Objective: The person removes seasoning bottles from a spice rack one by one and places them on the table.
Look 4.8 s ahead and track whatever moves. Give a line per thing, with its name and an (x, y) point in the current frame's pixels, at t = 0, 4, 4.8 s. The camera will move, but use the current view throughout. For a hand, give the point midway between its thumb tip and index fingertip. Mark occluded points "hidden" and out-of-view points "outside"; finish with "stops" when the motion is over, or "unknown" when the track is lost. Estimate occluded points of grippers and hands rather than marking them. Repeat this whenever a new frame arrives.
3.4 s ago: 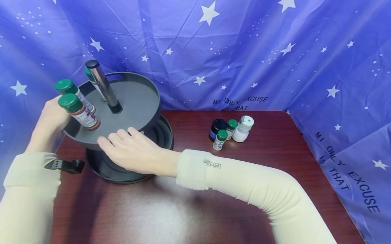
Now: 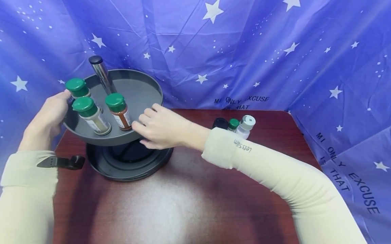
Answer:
right hand: (145, 133) (144, 127) (137, 130)

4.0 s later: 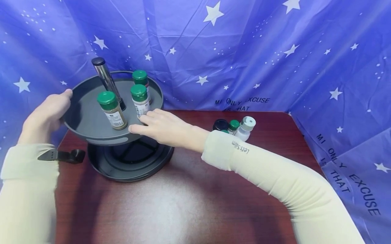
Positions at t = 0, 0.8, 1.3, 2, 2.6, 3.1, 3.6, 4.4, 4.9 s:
green-capped bottle of red seasoning: (142, 83) (142, 83) (142, 83) (142, 83) (142, 83) (142, 83) (142, 83) (146, 92) (149, 88)
right hand: (145, 128) (139, 130) (147, 128) (167, 88) (156, 77) (147, 76) (141, 86) (143, 81) (149, 84)

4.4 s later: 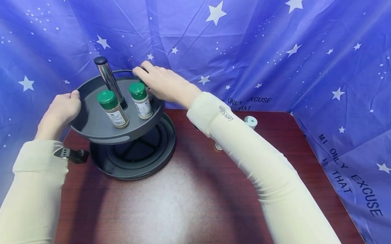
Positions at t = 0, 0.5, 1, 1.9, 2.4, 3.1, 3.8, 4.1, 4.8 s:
green-capped bottle of red seasoning: (148, 91) (151, 87) (157, 75) (175, 72) (191, 77) (210, 86) (229, 96) (233, 102) (239, 114)
right hand: (145, 80) (151, 84) (159, 69) (177, 67) (195, 72) (213, 81) (234, 93) (238, 99) (245, 108)

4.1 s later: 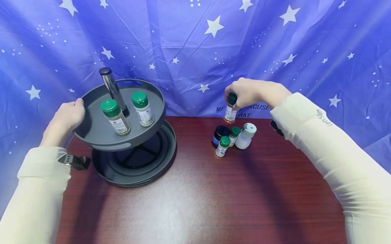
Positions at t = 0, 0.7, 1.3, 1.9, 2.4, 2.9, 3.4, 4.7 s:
green-capped bottle of red seasoning: (231, 109) (237, 121) (238, 131) (234, 138) (232, 142) (229, 145) stops
right hand: (236, 106) (243, 114) (245, 127) (242, 136) (241, 139) (238, 139) (237, 143) (239, 143)

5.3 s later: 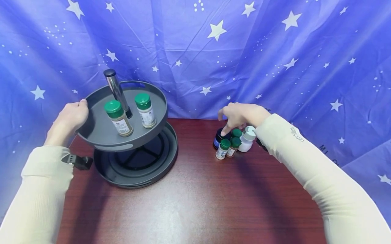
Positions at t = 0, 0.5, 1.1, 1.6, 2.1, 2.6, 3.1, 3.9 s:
right hand: (226, 127) (214, 112) (195, 102) (176, 101) (154, 108) (140, 110) (145, 109) (151, 113)

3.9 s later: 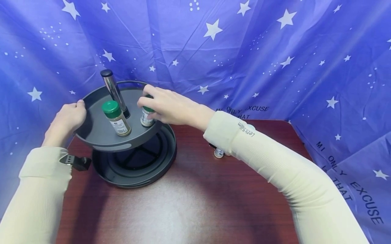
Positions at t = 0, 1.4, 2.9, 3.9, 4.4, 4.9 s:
green-capped bottle of pale seasoning: (147, 115) (181, 94) (225, 100) (247, 116) (249, 126) (246, 132)
right hand: (148, 113) (183, 89) (229, 96) (251, 114) (255, 122) (252, 128)

